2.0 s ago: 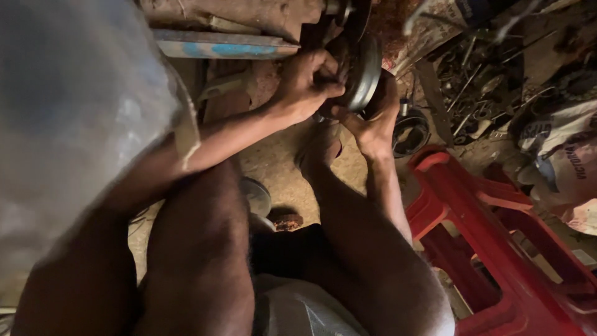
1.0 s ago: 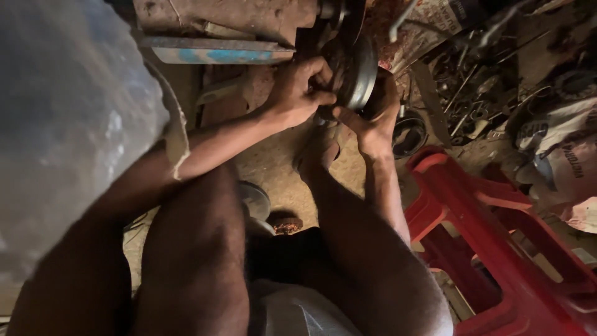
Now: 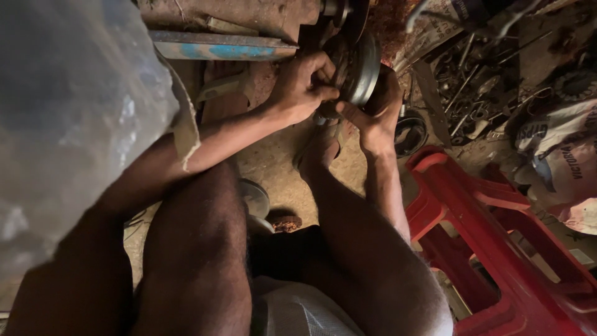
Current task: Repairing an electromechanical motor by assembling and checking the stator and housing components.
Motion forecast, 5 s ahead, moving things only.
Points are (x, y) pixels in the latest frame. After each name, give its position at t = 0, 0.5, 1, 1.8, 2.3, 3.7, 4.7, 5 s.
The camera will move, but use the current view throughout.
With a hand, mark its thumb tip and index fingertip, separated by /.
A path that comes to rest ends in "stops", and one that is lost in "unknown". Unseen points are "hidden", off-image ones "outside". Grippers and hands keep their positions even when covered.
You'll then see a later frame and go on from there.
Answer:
round metal motor housing with stator: (358, 71) (358, 70) (358, 69) (360, 71) (362, 67) (359, 74) (373, 74) (375, 74)
right hand: (335, 106)/(364, 70) (336, 105)/(364, 66) (338, 104)/(365, 65) (343, 104)/(363, 63) (344, 101)/(365, 59) (346, 109)/(365, 65) (357, 108)/(383, 67) (359, 108)/(386, 69)

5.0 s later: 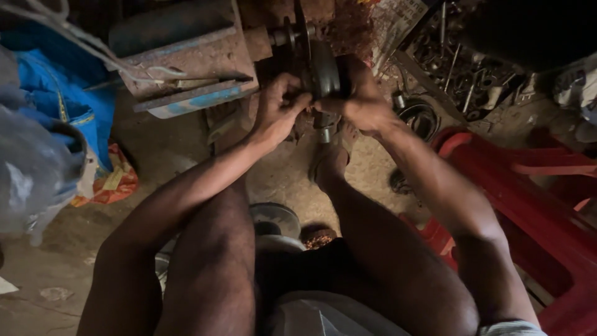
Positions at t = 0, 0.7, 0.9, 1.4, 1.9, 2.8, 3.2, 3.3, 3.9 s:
right hand: (321, 106)/(329, 65) (321, 106)/(325, 69) (321, 105)/(324, 69) (322, 104)/(325, 73) (319, 107)/(330, 61) (386, 106)/(337, 81) (350, 113)/(331, 76) (342, 90)/(325, 81) (332, 71)/(323, 83)

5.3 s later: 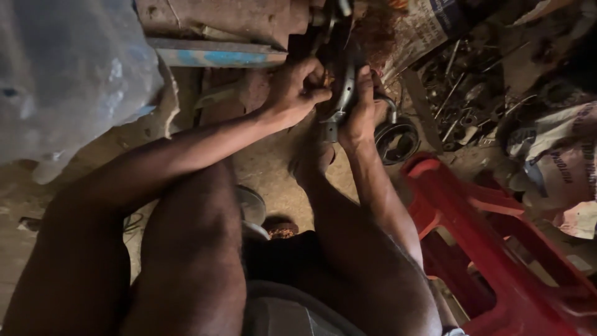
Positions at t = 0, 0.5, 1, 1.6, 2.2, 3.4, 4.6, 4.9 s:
left hand: (329, 94)/(322, 83) (329, 93)/(321, 84) (330, 92)/(323, 82) (328, 87)/(322, 77) (329, 84)/(322, 71) (329, 81)/(322, 69) (331, 81)/(325, 72) (320, 93)/(321, 77)
right hand: (367, 71)/(354, 68) (368, 70)/(354, 67) (365, 69)/(350, 74) (365, 68)/(347, 73) (365, 62)/(346, 65) (372, 61)/(354, 60) (373, 56)/(354, 59) (366, 54)/(347, 55)

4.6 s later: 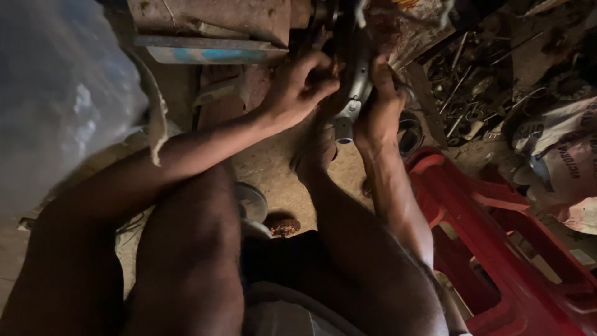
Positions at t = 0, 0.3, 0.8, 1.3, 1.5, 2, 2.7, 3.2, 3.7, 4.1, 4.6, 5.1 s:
left hand: (337, 86)/(330, 77) (325, 97)/(326, 81) (322, 83)/(320, 73) (325, 80)/(323, 71) (327, 92)/(323, 82) (328, 87)/(327, 80) (334, 78)/(332, 69) (333, 94)/(331, 83) (331, 90)/(331, 77) (328, 84)/(329, 72) (329, 82)/(331, 71) (329, 76)/(331, 64)
right hand: (382, 62)/(361, 63) (374, 57)/(354, 58) (379, 79)/(365, 66) (372, 75)/(360, 59) (373, 75)/(362, 57) (379, 64)/(358, 55) (359, 84)/(363, 52) (374, 76)/(368, 61) (379, 75)/(370, 66) (379, 73)/(363, 65) (378, 71)/(362, 66) (378, 64)/(367, 52)

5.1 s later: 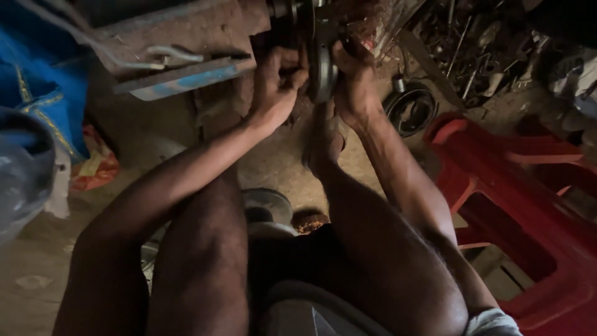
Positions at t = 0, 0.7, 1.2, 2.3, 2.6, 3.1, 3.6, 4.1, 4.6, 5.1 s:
left hand: (301, 70)/(299, 59) (302, 69)/(296, 55) (303, 66)/(297, 55) (304, 66)/(297, 60) (303, 66)/(297, 62) (305, 67)/(299, 59) (304, 66)/(298, 61) (300, 66)/(294, 61) (299, 74)/(295, 67) (295, 70)/(288, 66)
right hand: (337, 42)/(325, 35) (338, 36)/(320, 34) (337, 33)/(324, 29) (336, 26)/(322, 31) (338, 29)/(325, 33) (341, 26)/(325, 29) (339, 25)/(321, 30) (333, 28)/(320, 26) (341, 38)/(320, 35) (334, 38)/(321, 35)

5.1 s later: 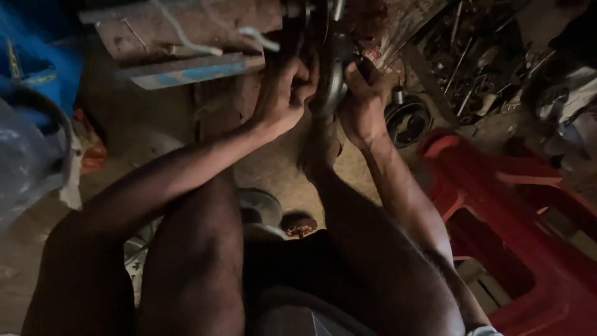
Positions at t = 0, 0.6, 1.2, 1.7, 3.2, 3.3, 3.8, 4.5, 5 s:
left hand: (307, 85)/(302, 80) (315, 86)/(307, 79) (316, 80)/(307, 69) (316, 76)/(308, 66) (313, 80)/(308, 70) (315, 79)/(309, 69) (315, 77)/(309, 67) (316, 76)/(309, 66) (317, 69)/(311, 60)

